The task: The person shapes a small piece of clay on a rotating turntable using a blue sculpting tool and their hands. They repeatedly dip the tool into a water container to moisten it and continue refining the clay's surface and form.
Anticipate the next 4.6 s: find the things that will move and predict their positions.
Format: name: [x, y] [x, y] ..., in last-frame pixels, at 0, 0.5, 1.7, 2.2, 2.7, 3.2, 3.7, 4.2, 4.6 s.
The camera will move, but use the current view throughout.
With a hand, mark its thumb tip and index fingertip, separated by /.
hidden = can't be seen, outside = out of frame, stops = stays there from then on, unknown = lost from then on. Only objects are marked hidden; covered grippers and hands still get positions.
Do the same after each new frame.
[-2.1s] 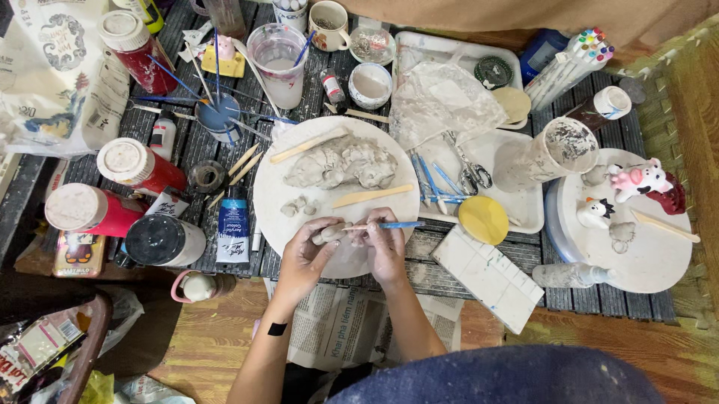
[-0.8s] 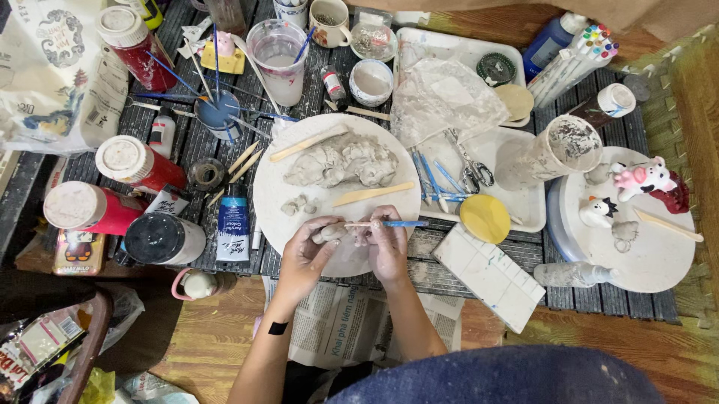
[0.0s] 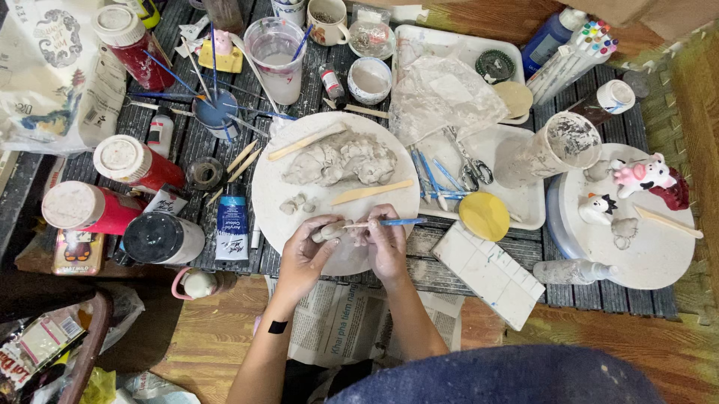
blue-handled sculpting tool: [386, 223] [386, 225] [399, 224] [387, 228] [374, 233] stops
small gray clay figure: [329, 231] [330, 232] [334, 233] [335, 234] [340, 240] [337, 232] [336, 230] [323, 227] [307, 225]
left hand: [336, 244]/[333, 219] [337, 243]/[334, 219] [337, 246]/[334, 221] [341, 249]/[336, 228] [346, 251]/[341, 228] [341, 242]/[338, 220] [341, 242]/[339, 219] [328, 237]/[325, 214] [311, 236]/[307, 213]
right hand: [374, 221]/[369, 218] [372, 223]/[368, 220] [405, 213]/[401, 200] [366, 227]/[371, 210] [423, 166]/[421, 158] [315, 55]/[317, 50] [332, 64]/[338, 40] [328, 54]/[330, 37] [273, 124]/[271, 120]

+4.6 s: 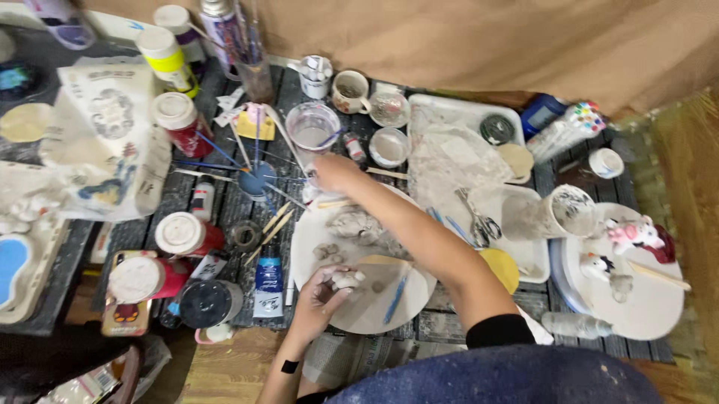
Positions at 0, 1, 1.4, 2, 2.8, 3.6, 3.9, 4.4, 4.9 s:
small gray clay figure: [346, 279] [369, 279] [366, 279] [358, 276] stops
thin blue paintbrush: hidden [355, 102] [358, 124] [423, 156] [439, 167] [414, 285] [414, 285] [415, 307] [411, 315]
left hand: [348, 291]/[346, 269] [371, 291]/[370, 271] [369, 291]/[369, 270] [360, 287]/[356, 265] [361, 290]/[359, 271] stops
right hand: [317, 182]/[315, 177] [351, 109]/[356, 104] [362, 110]/[357, 118] [429, 154]/[428, 153] [443, 169]/[444, 164] [431, 286]/[428, 282] [434, 287]/[429, 281] [423, 311]/[420, 305] [416, 317]/[415, 314]

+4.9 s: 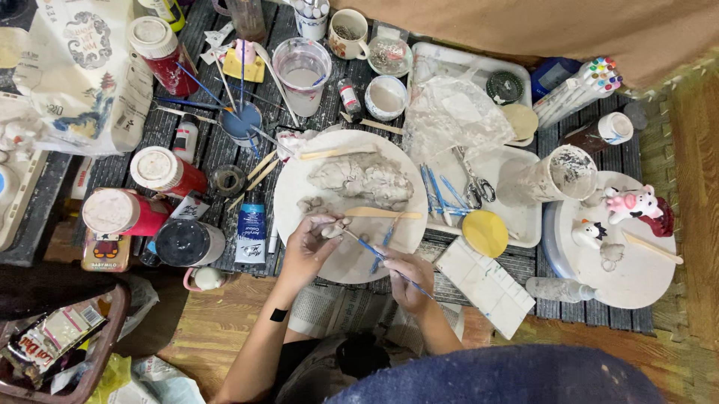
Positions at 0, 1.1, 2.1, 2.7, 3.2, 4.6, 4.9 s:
thin blue paintbrush: [388, 263] [406, 245] [392, 218] [396, 263] [404, 259] [399, 89] [408, 85]
small gray clay ball: [364, 238] [364, 238] [372, 257] [340, 234] [343, 238] [327, 244] [324, 235]
left hand: [339, 242]/[335, 221] [331, 248]/[318, 214] [369, 267]/[373, 248] [341, 243]/[337, 225] [344, 247]/[341, 227] [327, 253]/[325, 234] [325, 244]/[322, 226]
right hand: [391, 265]/[390, 263] [387, 248]/[388, 247] [383, 256]/[399, 253] [426, 264]/[414, 267] [431, 255]/[415, 257] [396, 89]/[404, 88] [405, 89]/[409, 88]

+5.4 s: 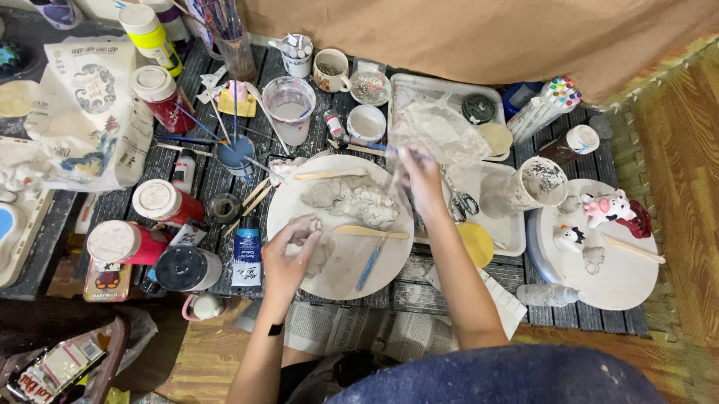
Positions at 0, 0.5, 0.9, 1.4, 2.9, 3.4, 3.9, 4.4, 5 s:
thin blue paintbrush: [377, 147] [385, 228] [390, 228] [395, 229] [400, 219] [398, 222] [412, 224] [398, 119] [368, 137]
small gray clay ball: [316, 226] [327, 219] [329, 220] [332, 223] [339, 232] [340, 234] [338, 237] [303, 244] [297, 251]
left hand: [317, 233]/[311, 217] [329, 229]/[322, 211] [330, 232]/[323, 213] [330, 235]/[325, 216] [336, 242]/[334, 225] [337, 244]/[335, 227] [338, 245]/[337, 229] [304, 253]/[298, 235] [297, 260]/[293, 244]
right hand: [404, 152]/[403, 153] [394, 230]/[394, 226] [396, 230]/[397, 227] [398, 233]/[399, 229] [412, 211]/[412, 218] [411, 211]/[410, 220] [427, 214]/[428, 221] [399, 119]/[403, 117] [331, 272]/[341, 245]

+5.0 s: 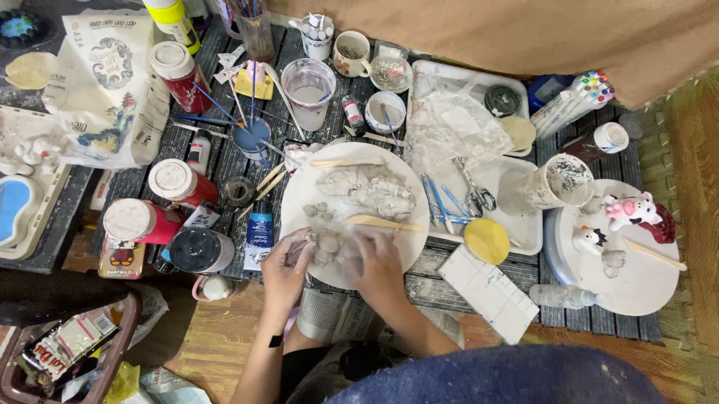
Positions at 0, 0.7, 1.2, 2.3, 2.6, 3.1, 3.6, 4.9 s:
small gray clay figure: [327, 246] [344, 244] [353, 238] [361, 241] stops
small gray clay ball: [311, 237] [319, 241] [340, 243] [353, 240] [352, 241] [349, 244] [351, 242] hidden
left hand: [312, 246]/[307, 229] [319, 252]/[315, 235] [335, 257]/[335, 239] [356, 250]/[350, 234] [359, 259]/[358, 227] [354, 255]/[354, 240] [357, 255]/[349, 218] [359, 263]/[349, 219]
right hand: [345, 260]/[356, 233] [349, 257]/[360, 225] [356, 253]/[359, 228] [357, 253]/[363, 234] [358, 255]/[362, 235] [356, 256]/[362, 239] [361, 253]/[365, 236] [362, 255]/[366, 238]

